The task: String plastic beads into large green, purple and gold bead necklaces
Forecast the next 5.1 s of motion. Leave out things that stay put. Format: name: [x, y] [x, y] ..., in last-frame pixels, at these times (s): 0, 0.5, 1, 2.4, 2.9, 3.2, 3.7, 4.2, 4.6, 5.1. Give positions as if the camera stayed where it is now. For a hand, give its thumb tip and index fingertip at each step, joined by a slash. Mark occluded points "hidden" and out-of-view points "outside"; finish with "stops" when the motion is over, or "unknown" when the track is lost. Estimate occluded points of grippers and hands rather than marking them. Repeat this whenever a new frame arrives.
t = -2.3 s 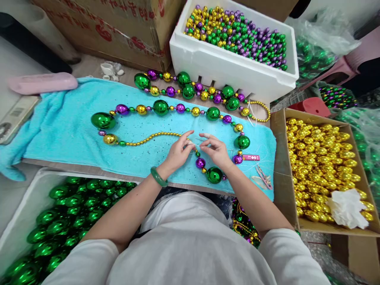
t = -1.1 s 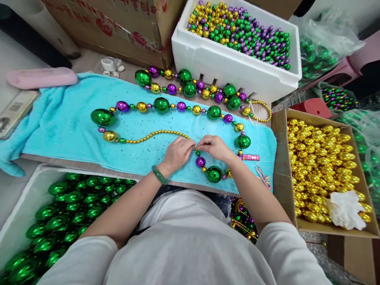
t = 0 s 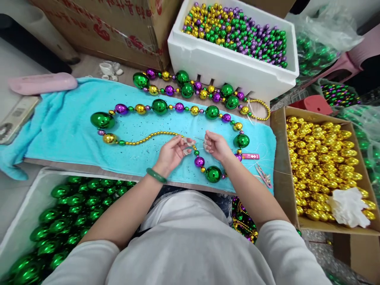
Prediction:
green, purple and gold bead necklace: [171, 134] [170, 135] [171, 133] [189, 138] [196, 139] [196, 138] [193, 139] [192, 139] [191, 138] [188, 138]
small scissors with wrapped handles: [263, 177] [263, 177] [263, 177] [271, 180] [232, 171] [231, 171] [229, 168] [228, 168] [244, 166] [261, 177]
left hand: [182, 136]/[181, 146] [191, 137]/[186, 147] [203, 146]/[202, 144] [218, 150]/[214, 151] [224, 153]/[220, 154] [225, 152]/[220, 153] [222, 151]/[218, 153] [221, 151]/[218, 154] [222, 150]/[217, 152] [219, 152]/[219, 150]
right hand: [203, 129]/[208, 138] [200, 135]/[206, 140] [202, 140]/[203, 142] [273, 178]/[272, 178] [225, 164]/[218, 159] [223, 162]/[218, 158] [221, 161]/[216, 157] [219, 160]/[214, 157] [233, 158]/[231, 149] [248, 169]/[246, 173]

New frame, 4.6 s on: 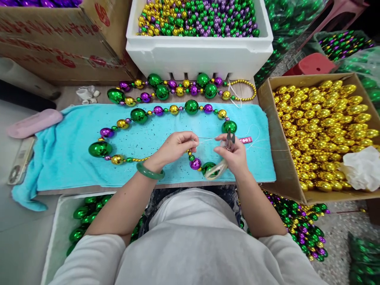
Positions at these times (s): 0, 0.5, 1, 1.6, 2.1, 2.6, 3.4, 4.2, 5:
green, purple and gold bead necklace: [165, 139] [163, 140] [159, 137] [158, 134] [159, 135] [156, 134] [157, 134] [157, 135] [158, 132]
small scissors with wrapped handles: [226, 154] [246, 162] [261, 167] [256, 163] stops
pink lighter: [245, 140] [245, 140] [245, 140] [253, 133] [210, 134] [200, 134] [200, 134] [200, 134] [244, 127]
left hand: [200, 143]/[197, 146] [198, 146]/[201, 144] [197, 150]/[202, 142] [194, 145]/[194, 134] [193, 137]/[192, 129] [189, 135]/[186, 128] [190, 136]/[188, 129] stops
right hand: [211, 148]/[212, 140] [231, 156]/[232, 160] [253, 162]/[252, 156] [248, 136]/[246, 135] [212, 128]/[203, 143] [196, 128]/[198, 140] [194, 129]/[198, 141] [193, 129]/[199, 141] [238, 123]/[240, 127]

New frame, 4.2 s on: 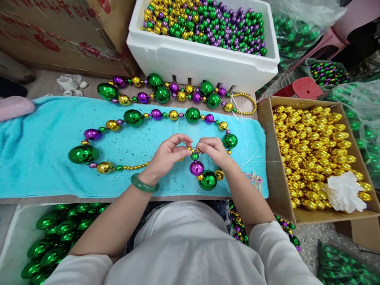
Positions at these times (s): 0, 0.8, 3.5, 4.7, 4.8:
green, purple and gold bead necklace: [156, 146] [159, 145] [287, 240] [313, 255] [313, 255]
pink lighter: [202, 148] [243, 143] [244, 147] stops
left hand: [193, 152]/[190, 142] [193, 153]/[190, 144] [254, 196]/[246, 190] [204, 166]/[199, 164] [199, 160]/[195, 158]
right hand: [196, 144]/[200, 156] [240, 139]/[240, 142] [317, 255]/[314, 253] [262, 171]/[255, 169] [260, 166]/[254, 165]

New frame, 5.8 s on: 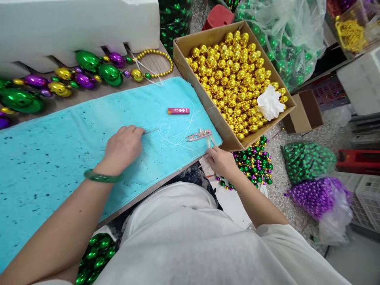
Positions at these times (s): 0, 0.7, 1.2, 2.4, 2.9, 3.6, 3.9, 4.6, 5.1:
long beading needle: [150, 131] [151, 134] [151, 134] [101, 134] [115, 146] [113, 148] [114, 148] [116, 146] [120, 134]
thin white thread: [175, 136] [175, 135] [175, 135] [175, 133] [130, 125] [120, 130] [119, 130] [119, 128] [147, 119]
left hand: [138, 137]/[143, 134] [142, 139]/[144, 135] [142, 139]/[144, 136] [100, 141]/[110, 135] [125, 139]/[129, 133] [125, 145]/[129, 139] [126, 145]/[131, 139] [129, 147]/[136, 142] [121, 138]/[132, 131]
right hand: [208, 157]/[206, 154] [215, 156]/[213, 153] [213, 155]/[214, 162] [189, 150]/[189, 154] [129, 126]/[138, 128] [112, 132]/[123, 135] [113, 132]/[124, 135] [112, 129]/[121, 131] [182, 67]/[185, 71]

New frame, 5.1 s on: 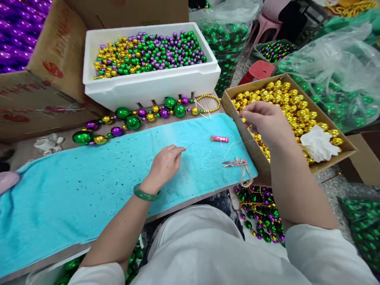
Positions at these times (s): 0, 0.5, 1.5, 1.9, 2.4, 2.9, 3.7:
thin white thread: [217, 148] [206, 153] [220, 131] [217, 134] [217, 129] stops
left hand: [180, 154]/[185, 150] [188, 153]/[195, 150] [183, 144]/[190, 134] [189, 148]/[193, 144] [232, 110]/[231, 108] [249, 116]/[258, 107] [257, 114]/[263, 111]
right hand: [239, 114]/[240, 116] [196, 140]/[199, 142] [254, 92]/[258, 92] [272, 128]/[267, 127] [250, 137]/[247, 131] [254, 132]/[255, 130] [270, 120]/[267, 122]

